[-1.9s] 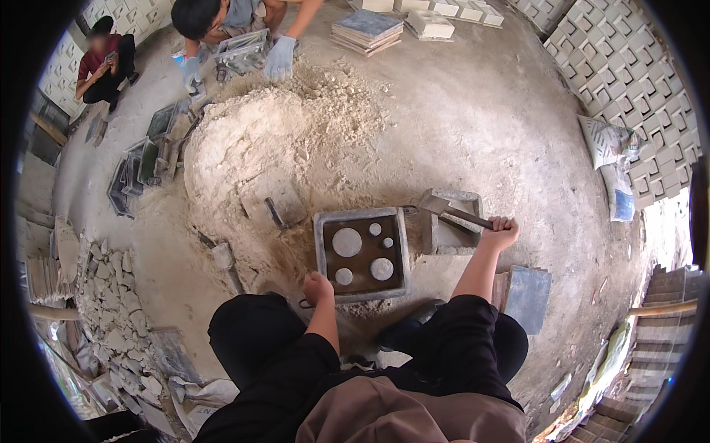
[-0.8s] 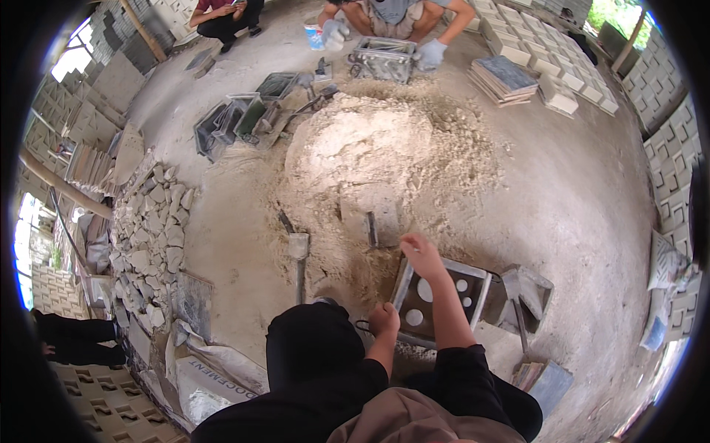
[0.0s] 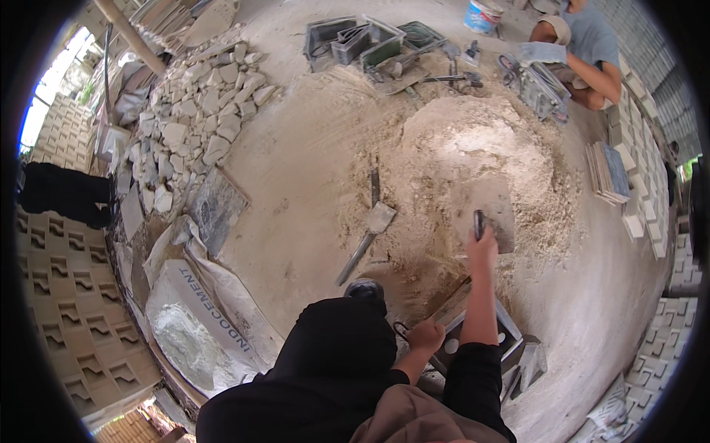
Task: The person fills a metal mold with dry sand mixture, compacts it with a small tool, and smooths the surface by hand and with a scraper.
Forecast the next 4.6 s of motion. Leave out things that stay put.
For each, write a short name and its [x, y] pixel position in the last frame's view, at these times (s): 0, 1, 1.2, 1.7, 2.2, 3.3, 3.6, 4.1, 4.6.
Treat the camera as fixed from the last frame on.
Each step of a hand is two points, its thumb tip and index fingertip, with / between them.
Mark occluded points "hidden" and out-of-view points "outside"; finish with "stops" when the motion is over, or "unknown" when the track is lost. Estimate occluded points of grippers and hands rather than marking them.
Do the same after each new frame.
flat rectangular trowel with a dark handle: [483, 216] [433, 227] [431, 229] [441, 228] [476, 251] [480, 358] [485, 359] [490, 359] [497, 370]
left hand: [437, 324]/[432, 326] [440, 330]/[433, 329] [439, 330]/[432, 329] [440, 326]/[434, 322] [437, 322]/[431, 318] [472, 291]/[481, 293] [481, 301]/[488, 302] [493, 311]/[497, 307] [504, 329]/[507, 324]
right hand: [475, 229]/[485, 231] [433, 225]/[435, 234] [431, 229]/[431, 237] [437, 228]/[439, 234] [476, 268]/[477, 275] [462, 370]/[464, 372] [464, 370]/[470, 368] [466, 370]/[479, 366] [472, 378]/[483, 377]

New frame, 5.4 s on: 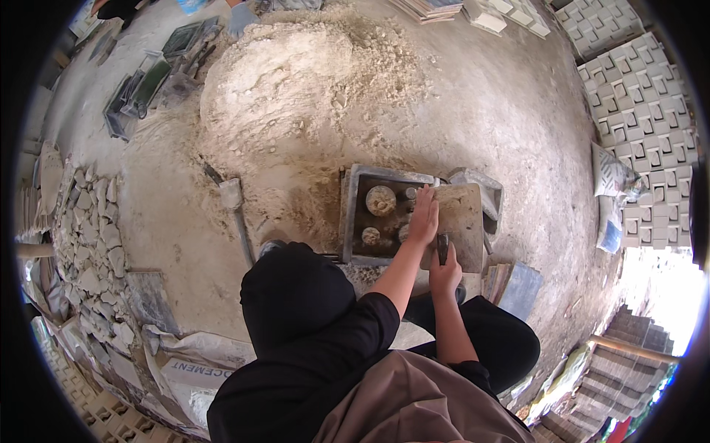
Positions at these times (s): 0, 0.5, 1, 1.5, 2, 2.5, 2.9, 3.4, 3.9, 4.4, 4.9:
flat rectangular trowel with a dark handle: [451, 228] [440, 215] [477, 219] [506, 232] [500, 225] [349, 198] [304, 220] [299, 191] [317, 169] [480, 221] [465, 217]
left hand: [435, 202]/[432, 188] [394, 178]/[402, 180] [403, 233]/[402, 221] [394, 273]/[405, 252] [403, 240]/[403, 216] [200, 124]/[194, 115] [147, 154]/[160, 137] [158, 137]/[175, 121] [216, 98]/[234, 92] [378, 109]/[375, 108] [380, 116]/[373, 117]
right hand: [436, 253]/[450, 242] [426, 245]/[439, 232] [471, 232]/[470, 234] [504, 237]/[503, 240] [501, 229]/[499, 234] [362, 215]/[360, 209] [301, 220]/[306, 217] [290, 191]/[295, 194] [346, 192]/[351, 191] [487, 241]/[489, 246] [462, 233]/[465, 233]

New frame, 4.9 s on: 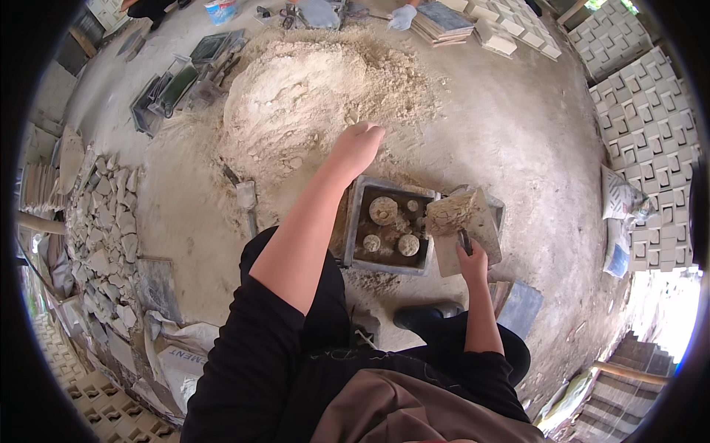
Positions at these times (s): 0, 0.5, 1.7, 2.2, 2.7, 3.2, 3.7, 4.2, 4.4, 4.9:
flat rectangular trowel with a dark handle: [463, 230] [459, 229] [453, 258] [455, 231] [342, 175] [308, 191] [319, 167] [459, 212] [477, 235] [465, 259]
left hand: [380, 130]/[376, 131] [374, 127]/[375, 129] [367, 123]/[367, 125] [377, 123]/[374, 127] [374, 109]/[377, 114] [283, 92]/[301, 90] [312, 88]/[323, 88] [361, 128]/[362, 136] [371, 151]/[372, 155] [389, 171]/[386, 174]
right hand: [460, 245]/[463, 245] [457, 246]/[459, 243] [464, 281]/[464, 264] [464, 256]/[463, 238] [359, 181]/[373, 167] [306, 190]/[317, 185] [332, 169]/[336, 168] [472, 230]/[472, 219] [491, 258]/[490, 241] [475, 276]/[472, 261]

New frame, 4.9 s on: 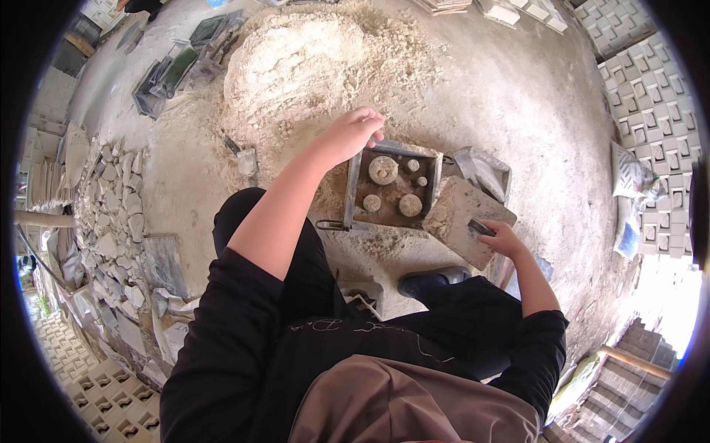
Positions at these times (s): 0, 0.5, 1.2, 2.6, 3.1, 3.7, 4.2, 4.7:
flat rectangular trowel with a dark handle: [469, 221] [465, 216] [465, 213] [382, 139] [317, 163] [357, 135] [441, 143] [429, 150]
left hand: [382, 120]/[381, 126] [377, 113]/[382, 117] [375, 106]/[380, 112] [250, 44]/[266, 38] [225, 50]/[243, 44] [247, 47]/[264, 41] [279, 54]/[292, 50] [295, 58]/[309, 53]
right hand: [480, 239]/[477, 225] [479, 232]/[473, 216] [480, 225]/[475, 212] [377, 138]/[378, 127] [300, 160]/[307, 150] [360, 137]/[357, 119] [446, 165]/[437, 151] [444, 179]/[426, 175]

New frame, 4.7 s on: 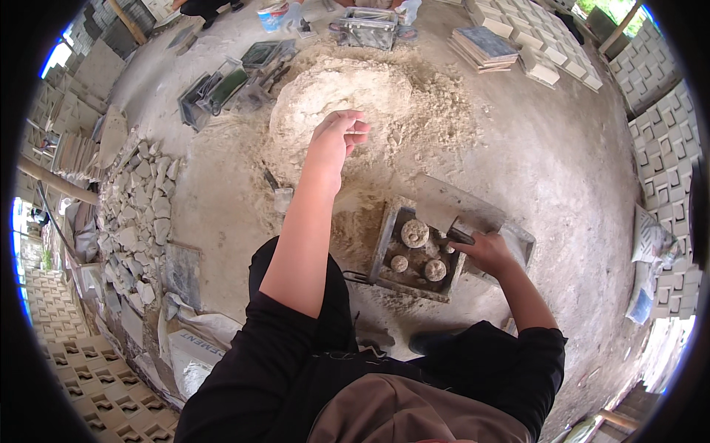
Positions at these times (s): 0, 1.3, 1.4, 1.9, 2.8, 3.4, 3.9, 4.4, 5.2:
flat rectangular trowel with a dark handle: [460, 218] [336, 199] stops
left hand: [348, 121]/[362, 117] [410, 174]/[408, 160] [411, 235]/[420, 216] [404, 272]/[419, 250] [406, 245]/[417, 223] [416, 261]/[428, 239] [433, 301]/[445, 277] [427, 282]/[432, 258] [420, 293]/[438, 278]
right hand: [470, 250]/[454, 245] [521, 229]/[520, 223] [536, 245]/[535, 240] [527, 254]/[519, 245] stops

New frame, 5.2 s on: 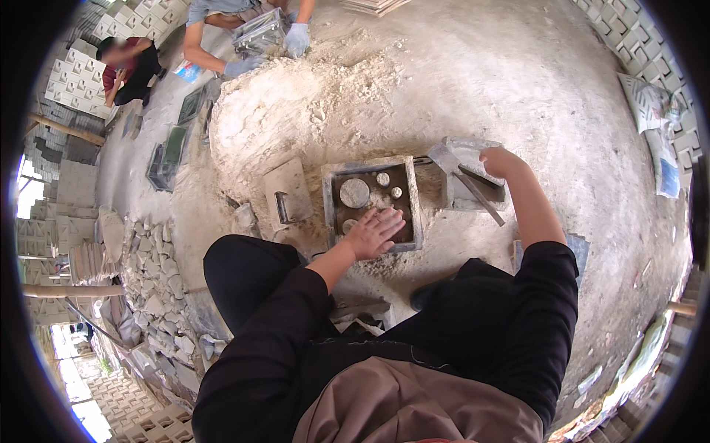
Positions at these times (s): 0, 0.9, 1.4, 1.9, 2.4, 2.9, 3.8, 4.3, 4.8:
left hand: [393, 249]/[404, 227] [369, 225]/[345, 207] [319, 163]/[304, 155] [339, 187]/[333, 174] [337, 213]/[322, 197] [340, 215]/[322, 204] stops
right hand: [490, 165]/[481, 159] [480, 166]/[473, 166] [478, 173]/[472, 172] [465, 167]/[462, 167] [400, 170]/[417, 146] [383, 191]/[384, 155] [351, 201]/[342, 178] [379, 188]/[394, 164] [389, 211]/[413, 198]

